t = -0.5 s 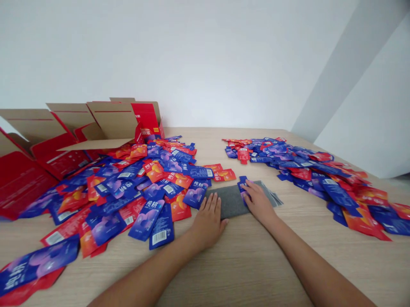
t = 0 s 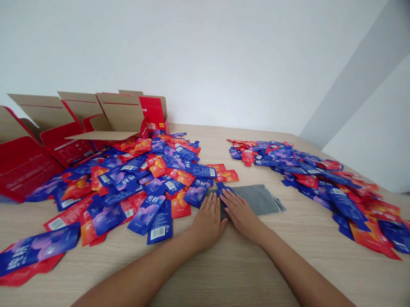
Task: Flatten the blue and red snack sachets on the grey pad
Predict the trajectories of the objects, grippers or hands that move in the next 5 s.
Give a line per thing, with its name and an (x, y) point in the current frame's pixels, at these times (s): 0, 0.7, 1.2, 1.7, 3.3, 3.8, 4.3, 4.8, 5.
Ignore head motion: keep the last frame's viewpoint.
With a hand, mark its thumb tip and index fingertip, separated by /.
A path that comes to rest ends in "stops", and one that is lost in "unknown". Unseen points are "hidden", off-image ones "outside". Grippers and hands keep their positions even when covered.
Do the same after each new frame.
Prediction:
blue snack sachet: (225, 195) (237, 201) (231, 197) (236, 216) (151, 213) stops
red snack sachet: (248, 157) (248, 157) (248, 157) (248, 157) (246, 158) (234, 206) (232, 205) (244, 202) (229, 203)
right hand: (226, 208)/(218, 196) (244, 197)/(239, 182) (230, 203)/(224, 192) (239, 200)/(233, 185) (244, 154)/(245, 152) (253, 212)/(246, 209) (236, 204)/(229, 194) (249, 194)/(244, 182) (233, 205)/(227, 191)

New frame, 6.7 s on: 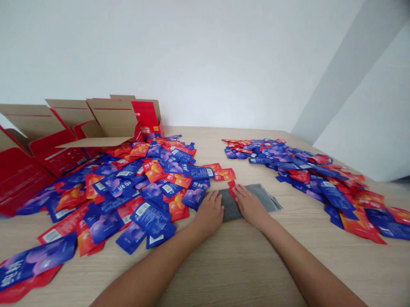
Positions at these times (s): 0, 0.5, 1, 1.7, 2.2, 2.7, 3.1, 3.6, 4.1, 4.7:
red snack sachet: (234, 190) (230, 200) (228, 194) (218, 174) (210, 160) stops
blue snack sachet: hidden hidden (259, 160) (259, 160) (259, 160) (254, 161) (245, 165) (226, 198) (237, 194) (234, 192)
left hand: (222, 206)/(223, 196) (214, 205)/(216, 186) (219, 209)/(222, 189) (207, 184)/(218, 177) (229, 212)/(231, 196) (236, 221)/(235, 202) (219, 206)/(220, 190) (214, 210)/(220, 188) stops
right hand: (237, 199)/(230, 190) (233, 204)/(225, 192) (228, 206)/(221, 196) (243, 197)/(236, 193) (240, 198)/(235, 192) (255, 152)/(254, 153) (250, 168)/(248, 167) (229, 205)/(221, 194) (220, 222)/(222, 200) (228, 208)/(226, 194)

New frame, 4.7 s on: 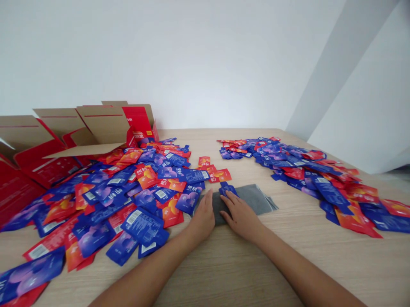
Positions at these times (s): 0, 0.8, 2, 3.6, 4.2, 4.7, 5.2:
blue snack sachet: (229, 194) (220, 198) (228, 195) (218, 194) hidden hidden hidden
blue snack sachet: hidden hidden hidden hidden hidden (275, 164) (256, 180)
left hand: (209, 211)/(213, 190) (209, 208)/(210, 188) (231, 221)/(223, 200) unknown
right hand: (222, 210)/(220, 196) (230, 209)/(220, 198) (232, 208)/(225, 197) (234, 196)/(230, 182) (248, 181)/(247, 173) (275, 162)/(271, 157) unknown

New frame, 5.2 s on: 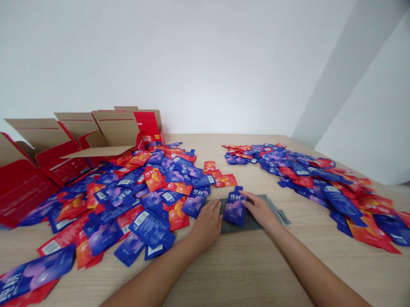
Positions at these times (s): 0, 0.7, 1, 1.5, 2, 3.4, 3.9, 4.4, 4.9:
blue snack sachet: (263, 187) (228, 216) (237, 205) (236, 205) (229, 211) (245, 205) (233, 219) (227, 215) (228, 208)
left hand: (220, 215)/(223, 204) (217, 215)/(222, 203) (217, 213)/(220, 199) (219, 215)/(223, 204) (219, 216)/(223, 205) (219, 216)/(222, 205) (217, 216)/(222, 200) (220, 211)/(219, 193) (229, 201)/(223, 191)

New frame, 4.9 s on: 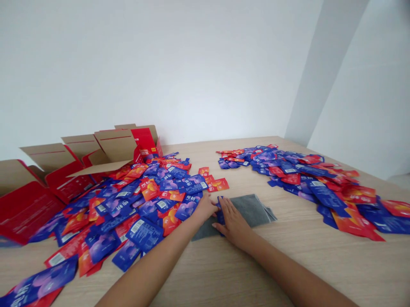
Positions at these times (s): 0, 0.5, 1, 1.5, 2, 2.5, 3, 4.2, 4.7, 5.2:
red snack sachet: (204, 171) (204, 171) (204, 171) (204, 171) (195, 171) (192, 170) hidden hidden hidden hidden
blue snack sachet: (220, 211) (169, 175) hidden hidden hidden hidden hidden hidden hidden hidden
blue snack sachet: hidden hidden hidden hidden hidden (233, 164) (233, 164) (231, 162) (232, 172) (220, 210)
red and orange snack sachet: (218, 185) (218, 185) (218, 185) (221, 184) (210, 183) (202, 182) stops
left hand: (221, 204)/(216, 195) (165, 178)/(159, 172) (220, 231)/(223, 214) (224, 185)/(220, 176) (212, 183)/(206, 177) (204, 182)/(199, 176) (202, 184)/(201, 176) (227, 232)/(228, 215) (228, 229)/(223, 209) (222, 225)/(219, 207)
right hand: (215, 223)/(217, 200) (222, 212)/(223, 196) (225, 216)/(222, 205) (230, 210)/(227, 201) unknown

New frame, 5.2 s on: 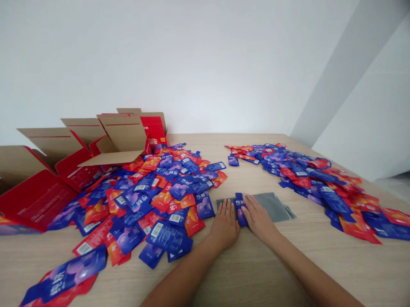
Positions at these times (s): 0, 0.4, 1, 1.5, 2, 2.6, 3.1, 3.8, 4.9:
blue snack sachet: (242, 210) (257, 204) (257, 202) (239, 207) (246, 198) (256, 198) (244, 204) (243, 207) (247, 206)
left hand: (239, 222)/(234, 204) (238, 221)/(234, 205) (238, 221)/(233, 205) (233, 221)/(230, 205) (233, 221)/(229, 205) (232, 221)/(229, 205) (231, 221)/(229, 205) (232, 221)/(229, 205) (228, 220)/(227, 205)
right hand: (243, 210)/(241, 199) (255, 209)/(254, 198) (254, 211)/(252, 201) (239, 212)/(234, 202) (243, 205)/(241, 196) (265, 206)/(256, 192) (244, 215)/(241, 202) (242, 214)/(240, 203) (241, 223)/(240, 207)

